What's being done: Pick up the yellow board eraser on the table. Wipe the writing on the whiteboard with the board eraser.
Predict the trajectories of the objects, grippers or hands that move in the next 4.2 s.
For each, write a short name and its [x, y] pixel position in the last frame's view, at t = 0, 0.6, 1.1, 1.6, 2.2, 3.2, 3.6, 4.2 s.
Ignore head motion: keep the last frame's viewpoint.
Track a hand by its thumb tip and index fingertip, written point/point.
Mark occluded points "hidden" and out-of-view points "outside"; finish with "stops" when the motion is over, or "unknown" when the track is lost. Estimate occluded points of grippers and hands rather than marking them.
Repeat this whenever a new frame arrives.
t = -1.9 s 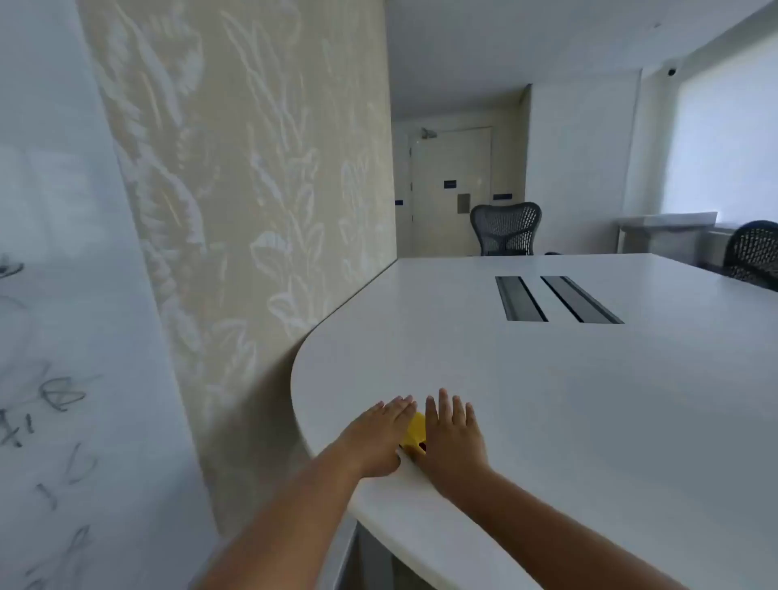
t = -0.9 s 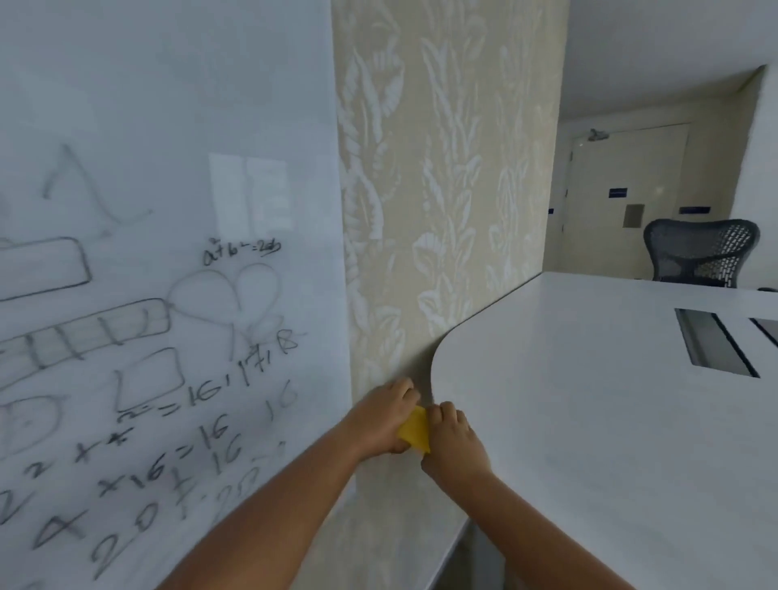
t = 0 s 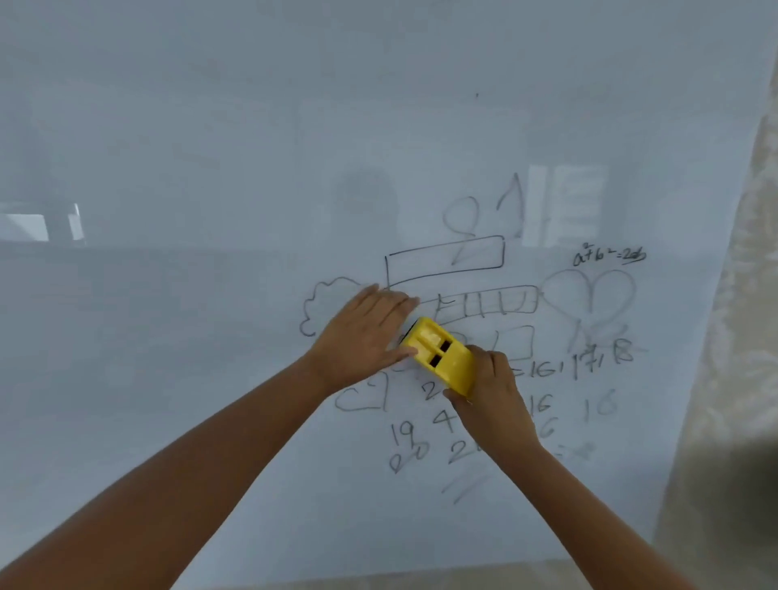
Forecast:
yellow board eraser: [441, 356] [456, 307] [425, 314] [388, 277] [314, 346] [349, 324] [399, 277] [506, 257]
left hand: [415, 343]/[403, 302] [307, 252]/[301, 212] [304, 249]/[303, 213] [296, 247]/[302, 214] [285, 251]/[303, 217] [273, 258]/[300, 220] stops
right hand: [446, 392]/[465, 346] [449, 335]/[471, 284] [415, 345]/[430, 300] [382, 313]/[392, 263] [343, 374]/[311, 334] [342, 358]/[350, 303] [386, 306]/[404, 260] [483, 280]/[511, 241]

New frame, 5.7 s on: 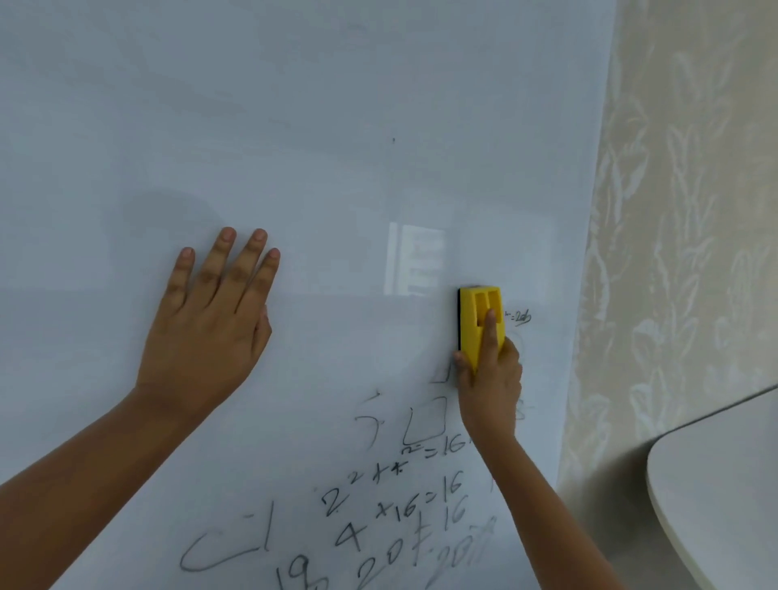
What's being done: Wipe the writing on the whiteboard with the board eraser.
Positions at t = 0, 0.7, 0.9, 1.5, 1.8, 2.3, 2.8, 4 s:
yellow board eraser: [480, 330] [524, 341] [538, 353] [458, 345] [447, 401] [444, 422] [380, 457] outside
right hand: [457, 349]/[495, 312] [504, 350]/[543, 320] [519, 360]/[557, 333] [435, 368]/[470, 326] [430, 440]/[450, 389] [436, 462]/[463, 414] [366, 536]/[379, 456] outside

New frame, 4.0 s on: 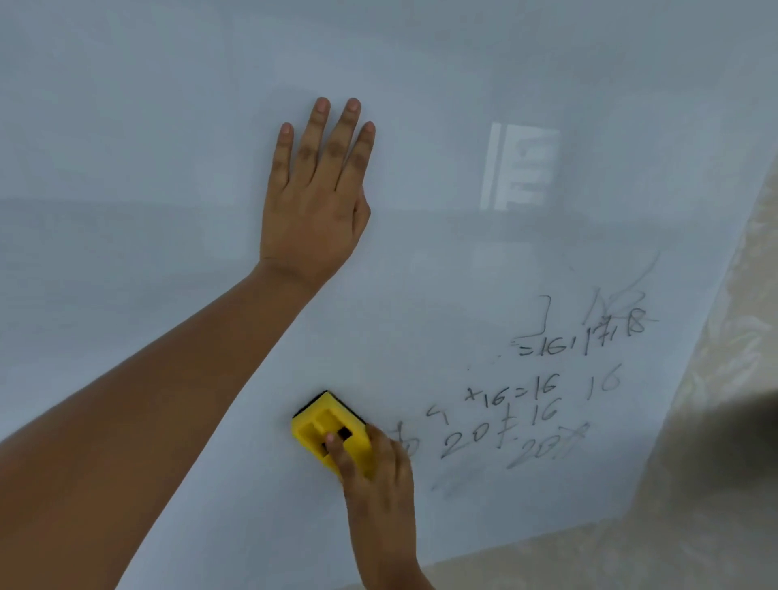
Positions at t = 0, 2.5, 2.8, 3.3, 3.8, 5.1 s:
yellow board eraser: [338, 438] [528, 483] [545, 429] [525, 481] [549, 435] [457, 411]
left hand: [346, 173]/[356, 115] [341, 174]/[353, 118] [341, 176]/[352, 120] [343, 178]/[352, 120] [342, 181]/[351, 123] [336, 196]/[343, 139]
right hand: [344, 488]/[329, 435] [504, 466]/[558, 472] [538, 422]/[584, 418] [513, 464]/[556, 479] [544, 421]/[577, 431] [433, 430]/[458, 382]

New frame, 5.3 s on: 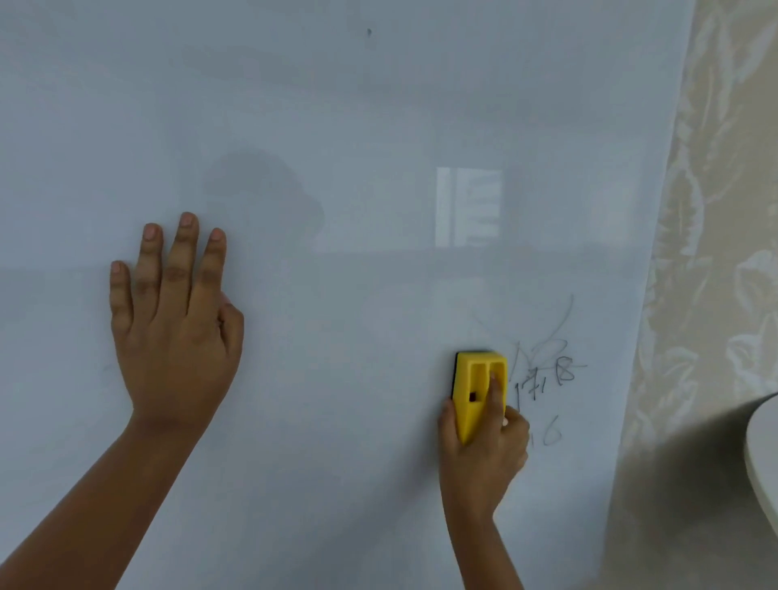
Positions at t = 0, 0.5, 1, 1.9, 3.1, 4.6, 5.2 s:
yellow board eraser: [479, 399] [484, 344] [522, 371] [547, 370] [575, 356] [495, 517] [463, 550]
left hand: [200, 283]/[198, 223] [203, 286]/[200, 230] [201, 293]/[197, 239] [200, 296]/[198, 242] [204, 296]/[197, 236] [205, 302]/[200, 244] [207, 304]/[199, 248]
right hand: [444, 398]/[495, 373] [451, 343]/[508, 315] [495, 367]/[549, 347] [524, 365]/[574, 353] [562, 346]/[606, 343] [471, 519]/[522, 484] [435, 564]/[495, 531]

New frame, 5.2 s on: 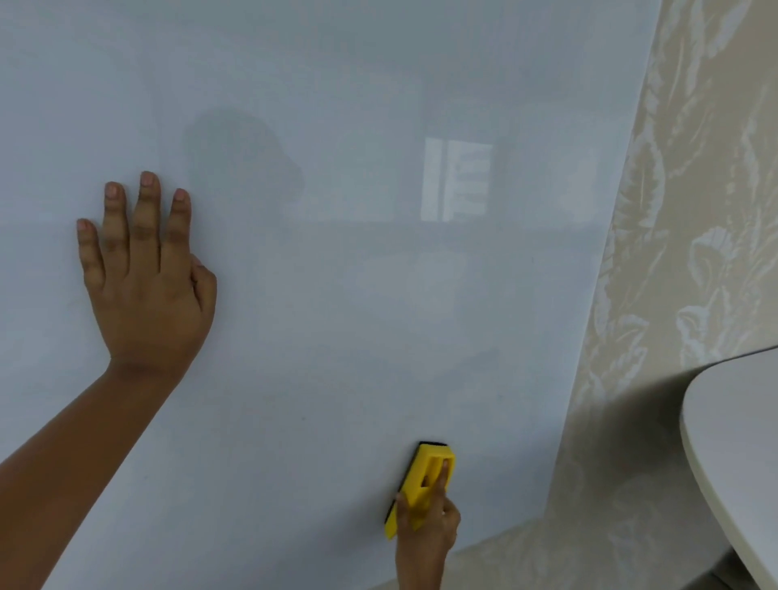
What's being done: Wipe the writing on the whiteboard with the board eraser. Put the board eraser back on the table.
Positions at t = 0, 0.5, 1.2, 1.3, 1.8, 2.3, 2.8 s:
yellow board eraser: [421, 488] [397, 319] [347, 357] [374, 351] [551, 369] [777, 492] outside
left hand: [173, 247]/[163, 190] [175, 248]/[164, 188] [336, 357]/[331, 313] [365, 352]/[355, 312] [518, 395]/[529, 343] [742, 501]/[734, 435] outside
right hand: [395, 500]/[451, 472] [366, 335]/[411, 297] [368, 381]/[347, 340] [402, 380]/[376, 336] [576, 417]/[588, 352] outside outside

